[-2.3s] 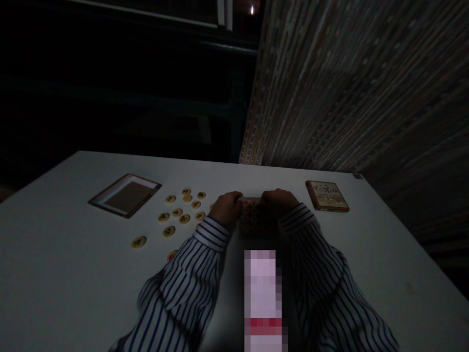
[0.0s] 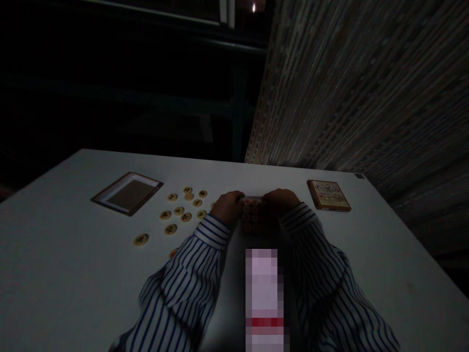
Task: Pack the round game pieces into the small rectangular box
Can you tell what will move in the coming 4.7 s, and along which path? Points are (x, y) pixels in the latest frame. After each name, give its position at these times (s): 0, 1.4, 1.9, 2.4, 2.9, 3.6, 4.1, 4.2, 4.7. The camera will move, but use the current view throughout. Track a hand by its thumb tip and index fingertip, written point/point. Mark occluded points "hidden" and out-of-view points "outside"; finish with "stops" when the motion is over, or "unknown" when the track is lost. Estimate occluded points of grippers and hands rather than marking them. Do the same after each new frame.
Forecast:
left hand: (243, 201)/(247, 198) (244, 202)/(247, 198) (242, 200)/(245, 194) (239, 224)/(241, 213) (241, 233)/(243, 221) (243, 236)/(247, 225) (240, 233)/(242, 222) (238, 233)/(240, 222) (195, 244)/(197, 232)
right hand: (266, 204)/(266, 203) (265, 205)/(265, 203) (271, 197)/(269, 194) (284, 218)/(279, 209) (280, 225)/(273, 216) (279, 226)/(272, 215) (283, 223)/(278, 213) (285, 223)/(280, 213) (283, 223)/(277, 216)

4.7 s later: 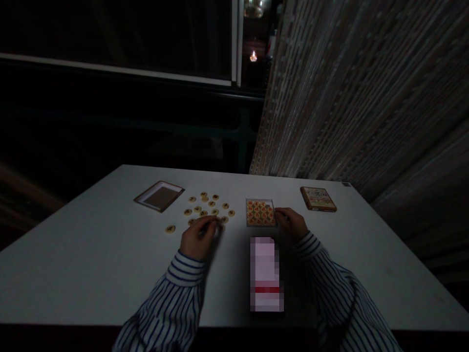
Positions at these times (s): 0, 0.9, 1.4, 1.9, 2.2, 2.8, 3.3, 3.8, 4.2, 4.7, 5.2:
round wooden game piece with red character: (196, 240) (196, 240) (196, 242) (203, 234) (213, 229) (236, 218) (252, 213) hidden hidden hidden hidden
left hand: (215, 223)/(215, 218) (198, 246)/(195, 236) (198, 245)/(197, 237) (206, 237)/(205, 229) (216, 231)/(214, 224) (242, 221)/(236, 216) (257, 217)/(251, 211) (258, 219)/(253, 213) (259, 219)/(254, 214) (258, 216)/(255, 216) (258, 217)/(257, 219)
right hand: (278, 215)/(274, 211) (215, 235)/(214, 232) (215, 235)/(212, 230) (227, 225)/(223, 220) (237, 221)/(233, 213) (262, 218)/(257, 216) (271, 218)/(266, 215) (271, 219)/(266, 216) (269, 219)/(264, 217) (269, 220)/(264, 219) (268, 222)/(262, 220)

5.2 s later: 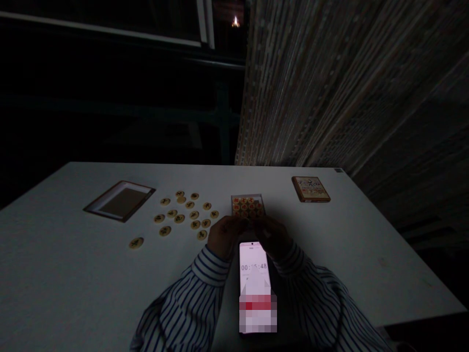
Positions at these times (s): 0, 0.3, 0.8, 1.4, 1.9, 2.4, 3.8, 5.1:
left hand: (244, 221)/(243, 222) (245, 221)/(243, 222) (245, 221)/(245, 222) (248, 222)/(249, 218) (246, 223)/(246, 220) (244, 222)/(244, 223) (247, 225)/(245, 221) (232, 221)/(232, 217)
right hand: (256, 227)/(249, 224) (254, 228)/(249, 222) (255, 227)/(249, 220) (257, 226)/(251, 218) (255, 228)/(250, 220) (255, 228)/(249, 219) (253, 229)/(250, 220) (263, 205)/(263, 198)

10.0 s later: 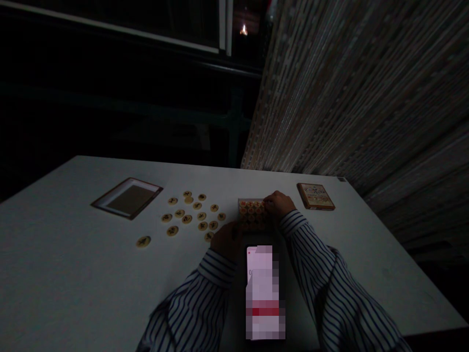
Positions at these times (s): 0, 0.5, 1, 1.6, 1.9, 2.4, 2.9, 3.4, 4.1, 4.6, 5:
left hand: (239, 228)/(239, 224) (240, 227)/(240, 223) (240, 229)/(240, 223) (242, 228)/(243, 223) (242, 227)/(243, 222) (242, 227)/(242, 222) (214, 232)/(213, 228) (221, 220)/(220, 212) (223, 219)/(222, 215) (225, 218)/(224, 213) (228, 217)/(226, 207)
right hand: (266, 205)/(265, 202) (266, 204)/(265, 202) (275, 213)/(273, 208) (274, 230)/(270, 220) (274, 230)/(270, 220) (276, 228)/(273, 220) (273, 227)/(270, 225) (253, 217)/(252, 215) (242, 213)/(241, 210) (247, 210)/(246, 206) (253, 209)/(252, 206)

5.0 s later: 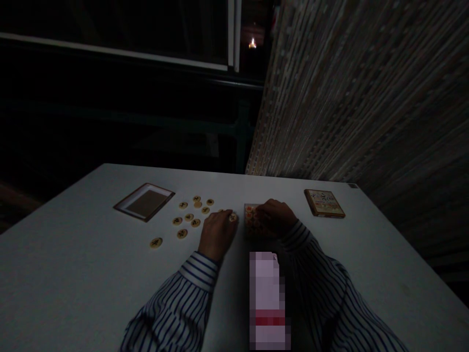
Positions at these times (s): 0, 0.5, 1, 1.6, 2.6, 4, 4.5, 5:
round wooden game piece with black character: (232, 217) (243, 219) (258, 218) hidden hidden hidden hidden hidden
left hand: (234, 221)/(232, 212) (247, 224)/(245, 213) (260, 225)/(259, 213) (274, 234)/(273, 224) (268, 226)/(270, 222) (249, 222)/(248, 216) stops
right hand: (259, 215)/(257, 211) (270, 218)/(267, 215) (279, 224)/(274, 221) (276, 229)/(273, 226) (274, 234)/(270, 225) (275, 234)/(276, 227) stops

